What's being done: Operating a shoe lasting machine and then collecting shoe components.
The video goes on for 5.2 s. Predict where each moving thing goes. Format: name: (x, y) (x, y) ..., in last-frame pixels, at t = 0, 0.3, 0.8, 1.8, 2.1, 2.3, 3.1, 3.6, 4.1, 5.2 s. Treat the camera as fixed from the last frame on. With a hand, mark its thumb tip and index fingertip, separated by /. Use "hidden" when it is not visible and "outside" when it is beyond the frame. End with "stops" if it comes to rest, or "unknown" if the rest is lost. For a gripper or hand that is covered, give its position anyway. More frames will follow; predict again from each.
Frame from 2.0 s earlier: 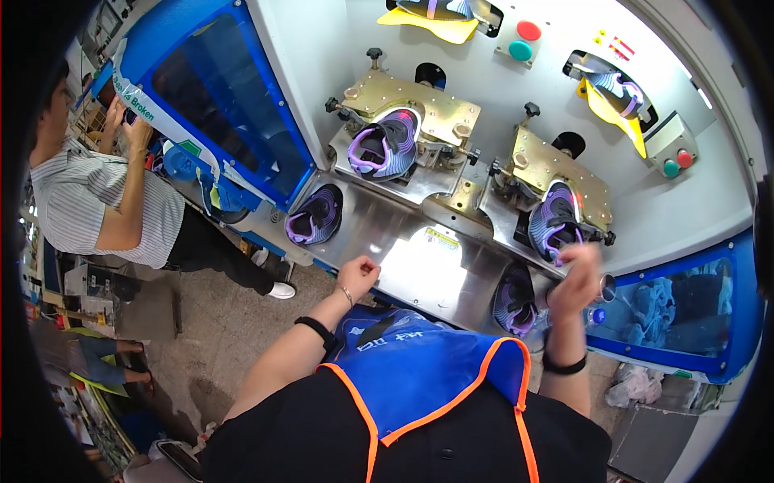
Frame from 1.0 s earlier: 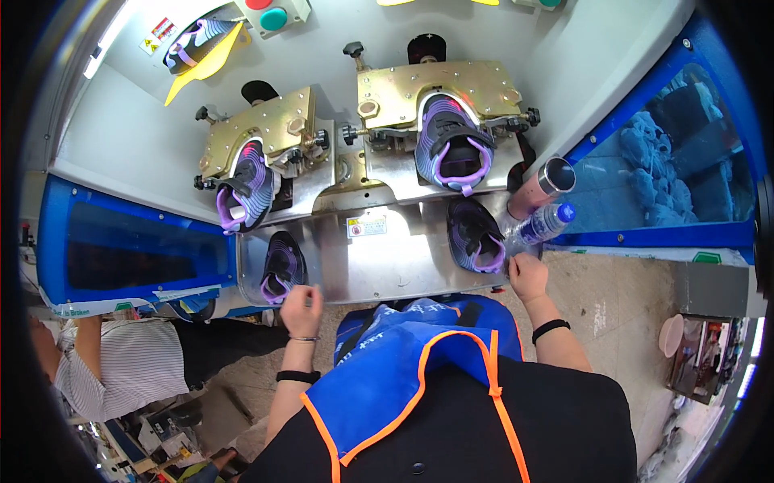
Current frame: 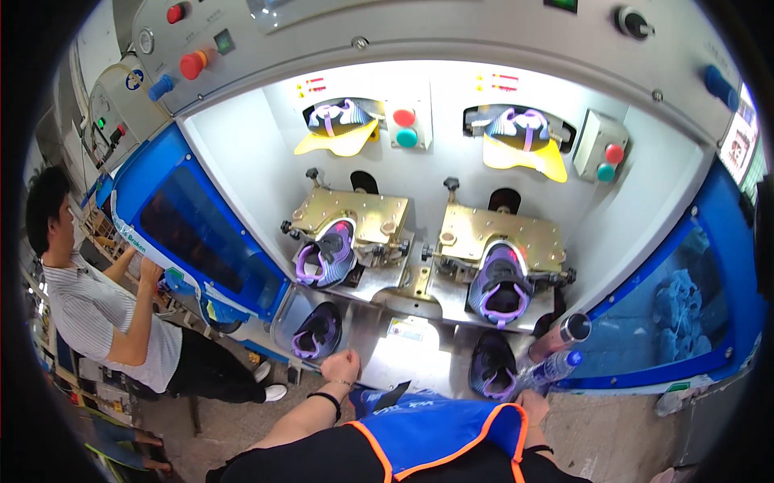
black and purple shoe upper: (327, 255) (327, 255) (327, 255) (327, 255) (327, 255) (327, 255) (327, 255) (327, 255) (334, 254) (318, 324)
left hand: (354, 351)/(350, 358) (359, 358)/(355, 363) (332, 315)/(319, 302) (344, 291)/(336, 287) (341, 290)/(334, 287) (341, 289)/(334, 287) (339, 289)/(333, 287) (339, 288)/(333, 286) (345, 284)/(331, 282) (325, 356)/(317, 346)
right hand: (520, 397)/(523, 401) (521, 397)/(524, 402) (503, 406)/(507, 408) (453, 385)/(457, 396) (450, 385)/(454, 396) (449, 386)/(454, 396) (449, 387)/(454, 396) (449, 385)/(453, 394) (452, 388)/(456, 397) (401, 331)/(410, 341)

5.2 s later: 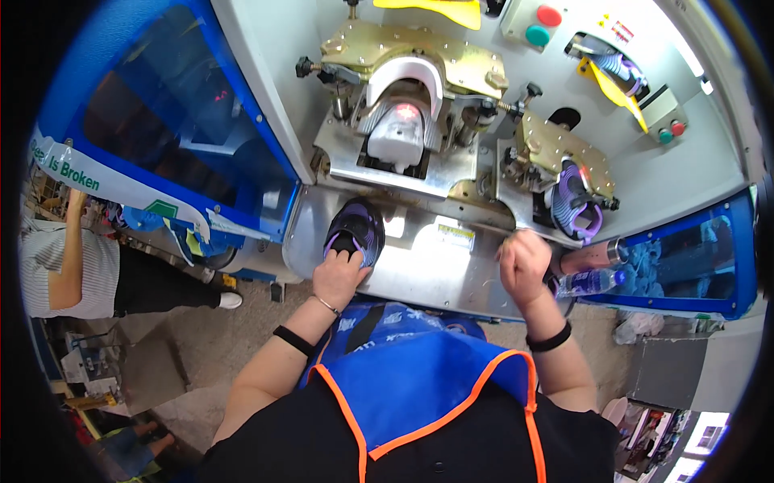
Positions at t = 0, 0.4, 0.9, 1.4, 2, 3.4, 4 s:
black and purple shoe upper: outside outside (392, 152) (395, 133) (394, 136) (405, 144) (405, 144)
left hand: (365, 273)/(355, 263) (390, 259)/(375, 247) (369, 181)/(397, 188) (375, 151)/(399, 158) (371, 157)/(395, 164) (535, 245)/(519, 247) (555, 205)/(550, 214)
right hand: (503, 243)/(511, 253) outside (395, 207)/(401, 197) (394, 179)/(400, 156) (391, 182)/(399, 161) (540, 327)/(530, 323) (550, 321)/(550, 314)

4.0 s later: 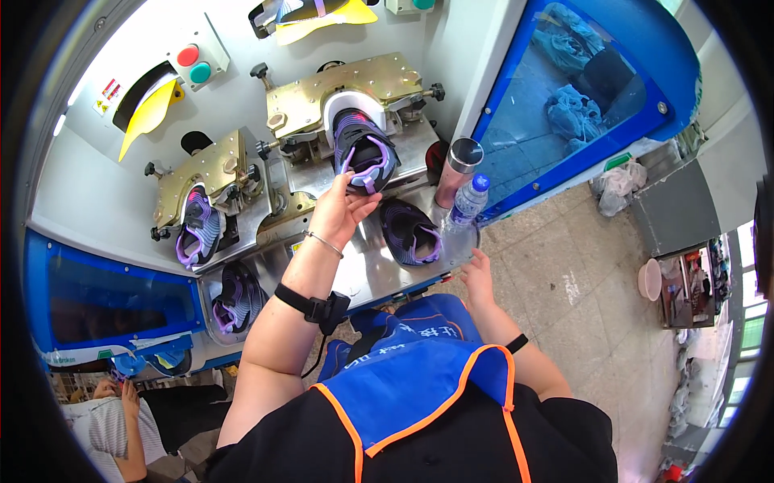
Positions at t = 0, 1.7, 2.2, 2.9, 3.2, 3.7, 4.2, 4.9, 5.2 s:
black and purple shoe upper: (363, 151) (384, 242) (405, 247) stops
black and purple shoe upper: (308, 7) (308, 7) (308, 7) (350, 138) (365, 152) (354, 139) stops
left hand: (350, 169)/(364, 176) (370, 260)/(365, 254) (391, 250)/(381, 237) (356, 239)/(366, 222) (363, 198)/(378, 192) (351, 171)/(369, 178) (355, 174)/(373, 178) (355, 178)/(377, 187) (357, 182)/(376, 189)
right hand: (466, 264)/(469, 255) (405, 278)/(407, 261) (352, 44)/(350, 27) (355, 192)/(375, 181) (371, 207)/(375, 189) (347, 170)/(349, 144) (351, 170)/(351, 147) (354, 174)/(355, 148) (358, 178)/(355, 149)

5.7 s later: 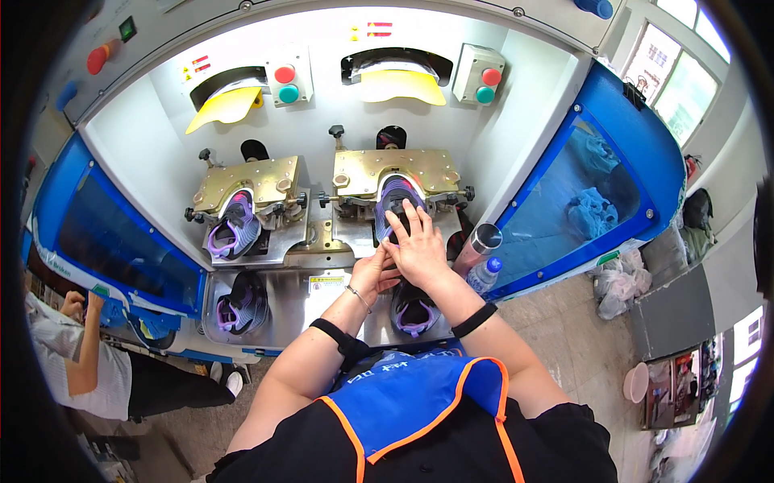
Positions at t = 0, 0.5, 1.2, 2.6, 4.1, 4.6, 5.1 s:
black and purple shoe upper: (243, 305) (243, 305) (243, 305) (271, 306) (315, 347) (321, 348) (304, 325)
black and purple shoe upper: hidden hidden hidden hidden (393, 318) (399, 295) hidden
black and purple shoe upper: (414, 309) (414, 309) (414, 309) (414, 309) (391, 351) (398, 333) (395, 304)
left hand: (382, 244)/(397, 256) (302, 342)/(308, 345) (313, 338)/(337, 320) (285, 338)/(274, 332) (324, 366)/(320, 350) (329, 365)/(328, 349) (317, 361)/(317, 348)
right hand: (389, 244)/(391, 213) (430, 343)/(430, 324) (380, 353)/(370, 336) (434, 324)/(433, 328) (396, 358)/(423, 325) (403, 351)/(425, 318) (414, 323)/(435, 301)

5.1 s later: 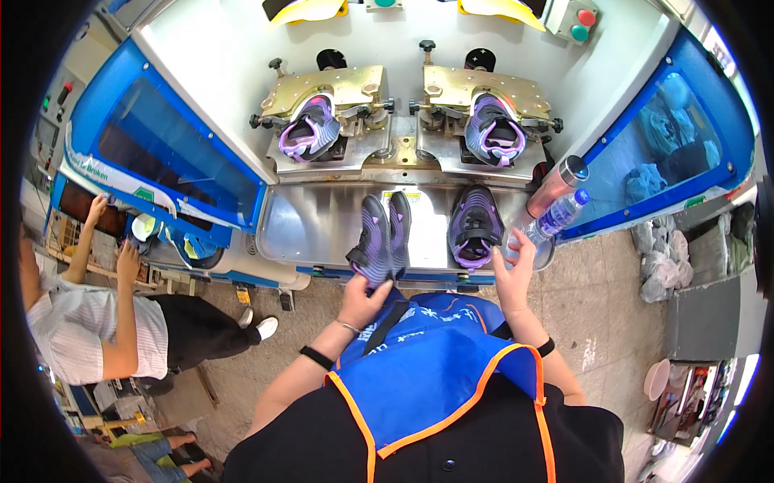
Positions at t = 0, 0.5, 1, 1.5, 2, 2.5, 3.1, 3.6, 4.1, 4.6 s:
black and purple shoe upper: (398, 232) (368, 207) (330, 176) (284, 139) (320, 116) (326, 118) hidden hidden hidden hidden
black and purple shoe upper: (373, 243) (417, 250) (415, 262) (257, 178) (292, 122) (298, 129) (290, 136) (338, 254) (361, 228) (361, 231)
black and purple shoe upper: (310, 129) (310, 129) (310, 129) (310, 129) hidden hidden (320, 133) (377, 255) (393, 235) (392, 242)
left hand: (383, 282)/(384, 269) (335, 278)/(377, 282) (331, 280)/(373, 289) (306, 219)/(296, 217) (314, 169)/(296, 154) (322, 182)/(307, 175) (320, 178)/(302, 178) (353, 296)/(349, 278) (371, 268)/(353, 265) (370, 268)/(352, 267)
right hand: (494, 249)/(516, 229) (464, 206)/(452, 189) (455, 210)/(443, 196) (465, 222)/(455, 221) (428, 282)/(427, 279) (370, 285)/(362, 254) (372, 277)/(365, 254) (449, 262)/(451, 264) (529, 278)/(508, 280) (504, 197)/(514, 180)

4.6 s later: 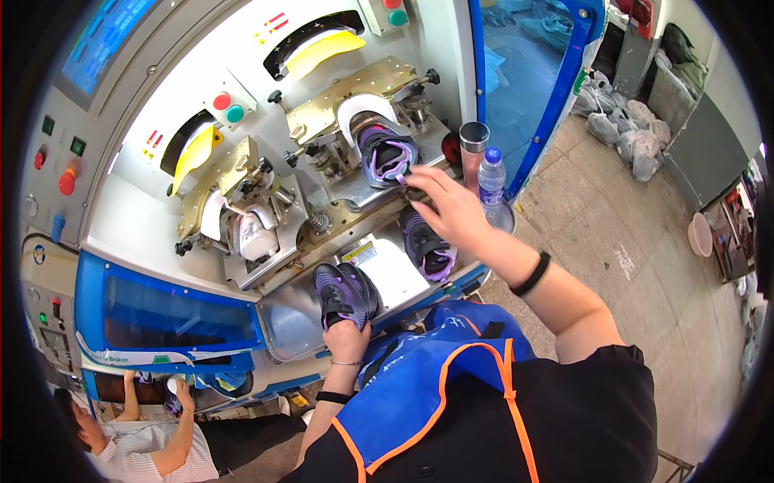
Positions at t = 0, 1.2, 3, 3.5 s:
black and purple shoe upper: (342, 298) (337, 293) (506, 373) (614, 466)
black and purple shoe upper: (370, 293) (353, 276) hidden hidden
black and purple shoe upper: hidden hidden (609, 438) outside
black and purple shoe upper: (385, 150) (424, 238) (587, 416) outside
left hand: (368, 323)/(354, 330) (366, 320)/(355, 325) (499, 401)/(518, 382) (620, 461)/(612, 461)
right hand: (422, 206)/(420, 187) (436, 282)/(440, 260) (584, 431)/(588, 423) outside

